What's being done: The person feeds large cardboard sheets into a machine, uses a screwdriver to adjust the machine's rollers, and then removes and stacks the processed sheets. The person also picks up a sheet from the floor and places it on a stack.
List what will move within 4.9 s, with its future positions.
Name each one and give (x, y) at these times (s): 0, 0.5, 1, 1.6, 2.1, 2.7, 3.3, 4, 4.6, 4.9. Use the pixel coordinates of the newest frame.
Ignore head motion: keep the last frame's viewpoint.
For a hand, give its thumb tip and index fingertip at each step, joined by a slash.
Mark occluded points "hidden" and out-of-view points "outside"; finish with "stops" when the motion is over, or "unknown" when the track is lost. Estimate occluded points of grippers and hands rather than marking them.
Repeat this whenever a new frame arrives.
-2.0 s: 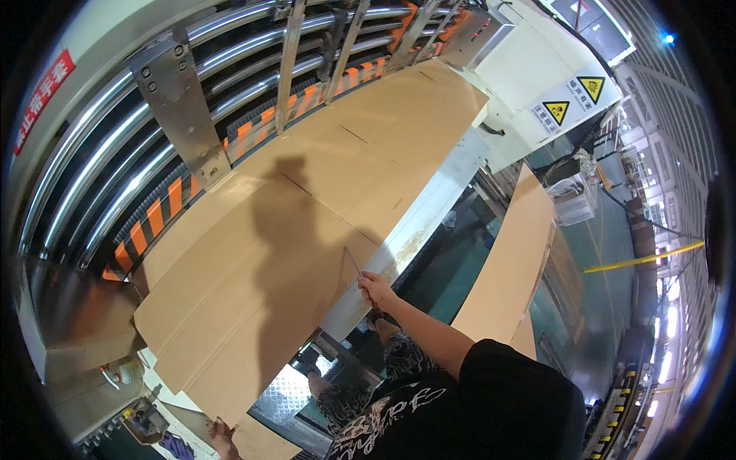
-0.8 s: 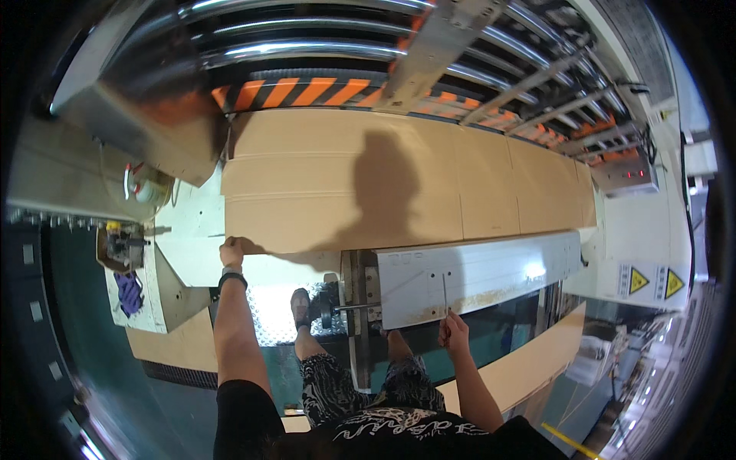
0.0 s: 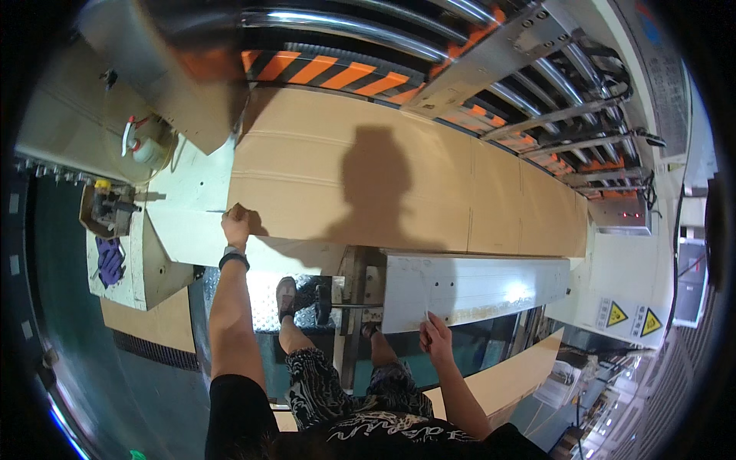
large slotted cardboard sheet: (425, 186) (435, 187) (551, 200) stops
orange T-handle screwdriver: (428, 313) (417, 319) (476, 315) (510, 278) (494, 277) (527, 285) (525, 280) (606, 181) (597, 152) (606, 148)
left hand: (243, 214)/(235, 205) (242, 214)/(237, 207) (366, 298)/(360, 277) (402, 347)/(398, 338) (407, 353)/(399, 343) (527, 329)/(528, 317) (681, 344)/(677, 349) (602, 116)/(615, 95) unknown
right hand: (428, 322)/(425, 311) (419, 324)/(416, 312) (467, 329)/(469, 312) (500, 289)/(512, 279) (481, 294)/(496, 276) (530, 287)/(521, 283) (524, 287)/(522, 276) (602, 193)/(608, 181) (593, 159)/(601, 150) (601, 164)/(609, 149)

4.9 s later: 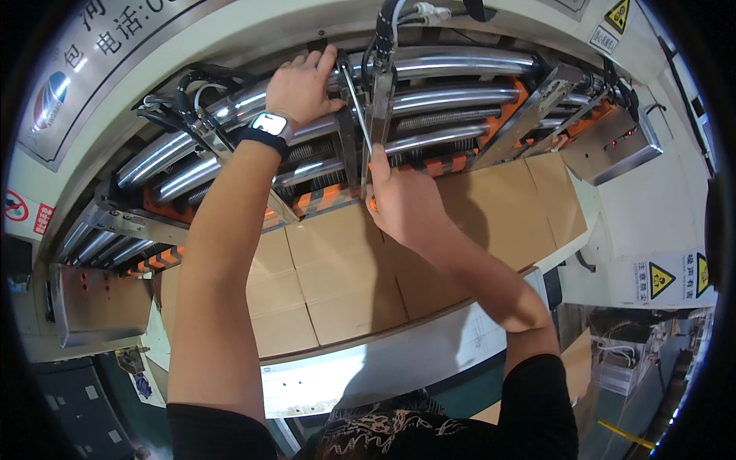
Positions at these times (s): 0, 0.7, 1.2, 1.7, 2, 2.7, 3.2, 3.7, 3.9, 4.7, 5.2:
orange T-handle screwdriver: (370, 155) (417, 136) (416, 136) (414, 144) (390, 178) (390, 184) (415, 149) (403, 156) (394, 182) (403, 160) (413, 179)
metal guide arm with looped hose: (379, 115) (377, 135) (374, 139) (373, 143) (368, 138) (369, 142) (373, 151) (370, 150) (371, 146) (368, 155) (374, 173)
right hand: (380, 193)/(380, 151) (467, 134)/(415, 122) (418, 155)/(429, 152) (412, 161)/(405, 151) (412, 172)/(410, 137) (429, 166)/(415, 132) (412, 160)/(406, 154) (406, 165)/(403, 124) (420, 163)/(411, 125) (408, 170)/(392, 127) (396, 164)/(389, 129)

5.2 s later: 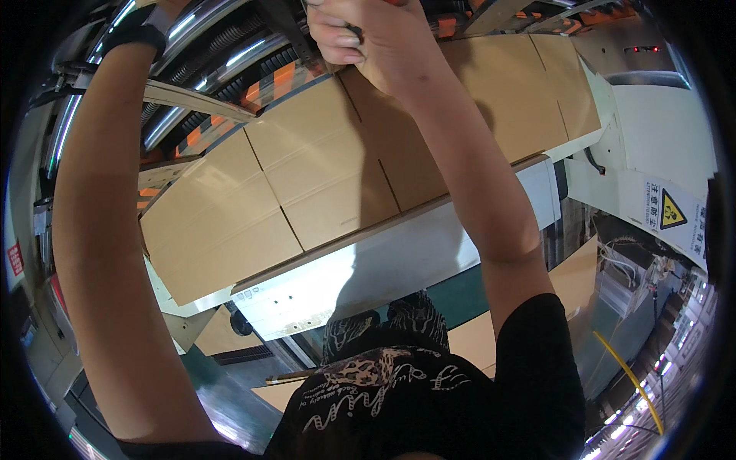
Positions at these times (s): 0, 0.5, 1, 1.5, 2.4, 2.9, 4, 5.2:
orange T-handle screwdriver: (357, 23) (311, 13) outside outside outside outside (122, 155) (125, 158)
metal guide arm with looped hose: (322, 40) (319, 3) outside outside outside stops
metal guide arm with black cables: (184, 99) (184, 99) (184, 99) (184, 99) (184, 99) (148, 91) (134, 90) (121, 131)
right hand: (314, 1)/outside (256, 7)/(262, 15) outside/(238, 14) unknown

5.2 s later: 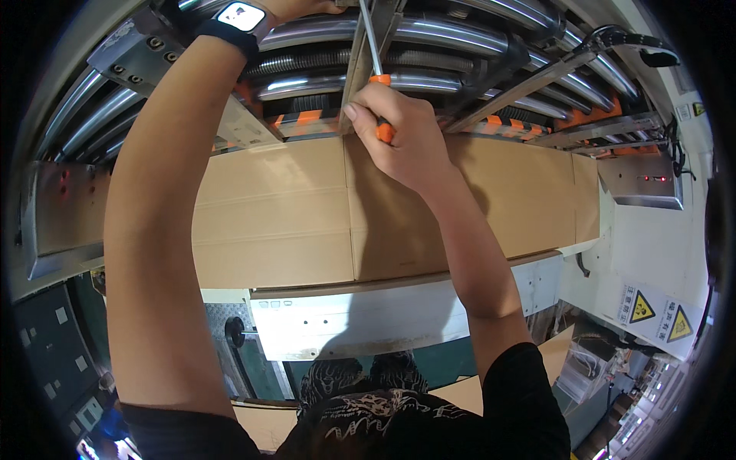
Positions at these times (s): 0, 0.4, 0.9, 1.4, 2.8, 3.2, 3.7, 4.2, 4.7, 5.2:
orange T-handle screwdriver: (379, 83) (397, 78) (385, 91) (374, 99) (368, 85) (388, 81) (374, 84) (372, 79) (381, 77) (388, 69)
metal guide arm with black cables: (368, 52) (351, 72) (364, 36) (359, 30) (343, 77) (344, 90) (334, 88) (335, 90) (336, 87) (325, 90)
left hand: outside outside (338, 1)/outside outside outside outside outside outside outside outside
right hand: (349, 112)/(356, 113) (423, 88)/(397, 60) (373, 101)/(355, 83) (351, 110)/(339, 97) (375, 86)/(347, 92) (429, 76)/(353, 78) (371, 91)/(355, 63) (352, 88)/(347, 53) (365, 90)/(361, 53) (364, 86)/(359, 46)

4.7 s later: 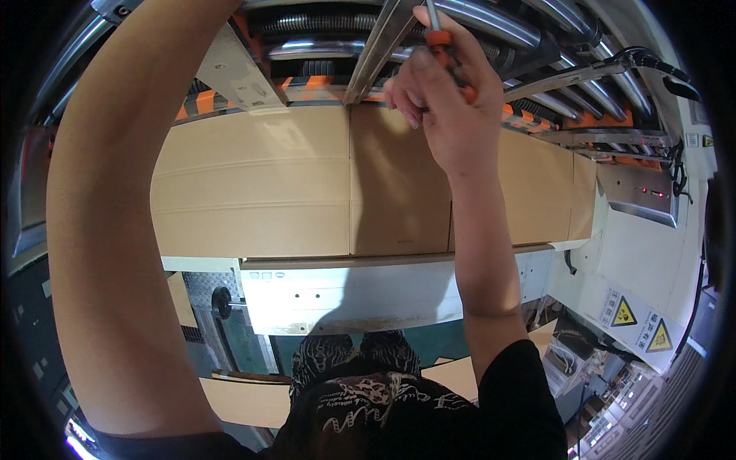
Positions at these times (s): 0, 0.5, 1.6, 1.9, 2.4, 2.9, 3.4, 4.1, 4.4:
orange T-handle screwdriver: (439, 44) (445, 37) (446, 57) (437, 46) (425, 50) (436, 51) (401, 53) (404, 40) (396, 43)
metal guide arm with black cables: (379, 46) (369, 47) (372, 49) (375, 52) (374, 50) (374, 48) (376, 44) (392, 14) (406, 8)
right hand: (422, 53)/(420, 16) (421, 49)/(414, 8) (410, 89)/(430, 54) (437, 54)/(439, 83) (438, 52)/(413, 52) (444, 42)/(421, 95) (405, 73)/(376, 88) (433, 110)/(408, 80) (397, 105)/(394, 90)

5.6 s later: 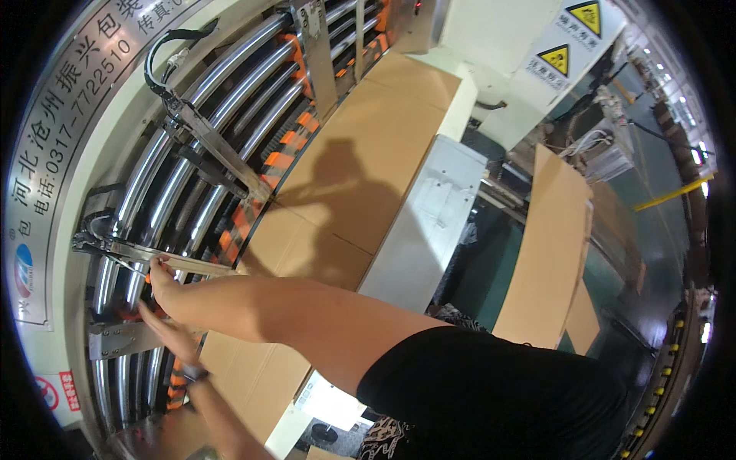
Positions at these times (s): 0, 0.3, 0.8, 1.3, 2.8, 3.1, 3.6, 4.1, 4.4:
orange T-handle screwdriver: (147, 277) (150, 268) (144, 263) (237, 320) (475, 114) (450, 80) (433, 69) (431, 81) (423, 71)
slim metal guide arm: (360, 40) (360, 40) (360, 40) (360, 40) (346, 26) (352, 24) (357, 26) (363, 27) (366, 30)
left hand: (175, 308)/(147, 301) (380, 416)/(368, 419) (398, 394)/(395, 396) (378, 357)/(370, 356) (337, 4)/outside outside outside stops
right hand: (186, 284)/(183, 278) (178, 287)/(173, 281) (170, 280)/(167, 275) (246, 318)/(242, 315) (480, 117)/(475, 114) (453, 82)/(448, 79) (437, 74)/(431, 68) (436, 85)/(429, 80) (428, 76)/(422, 70)

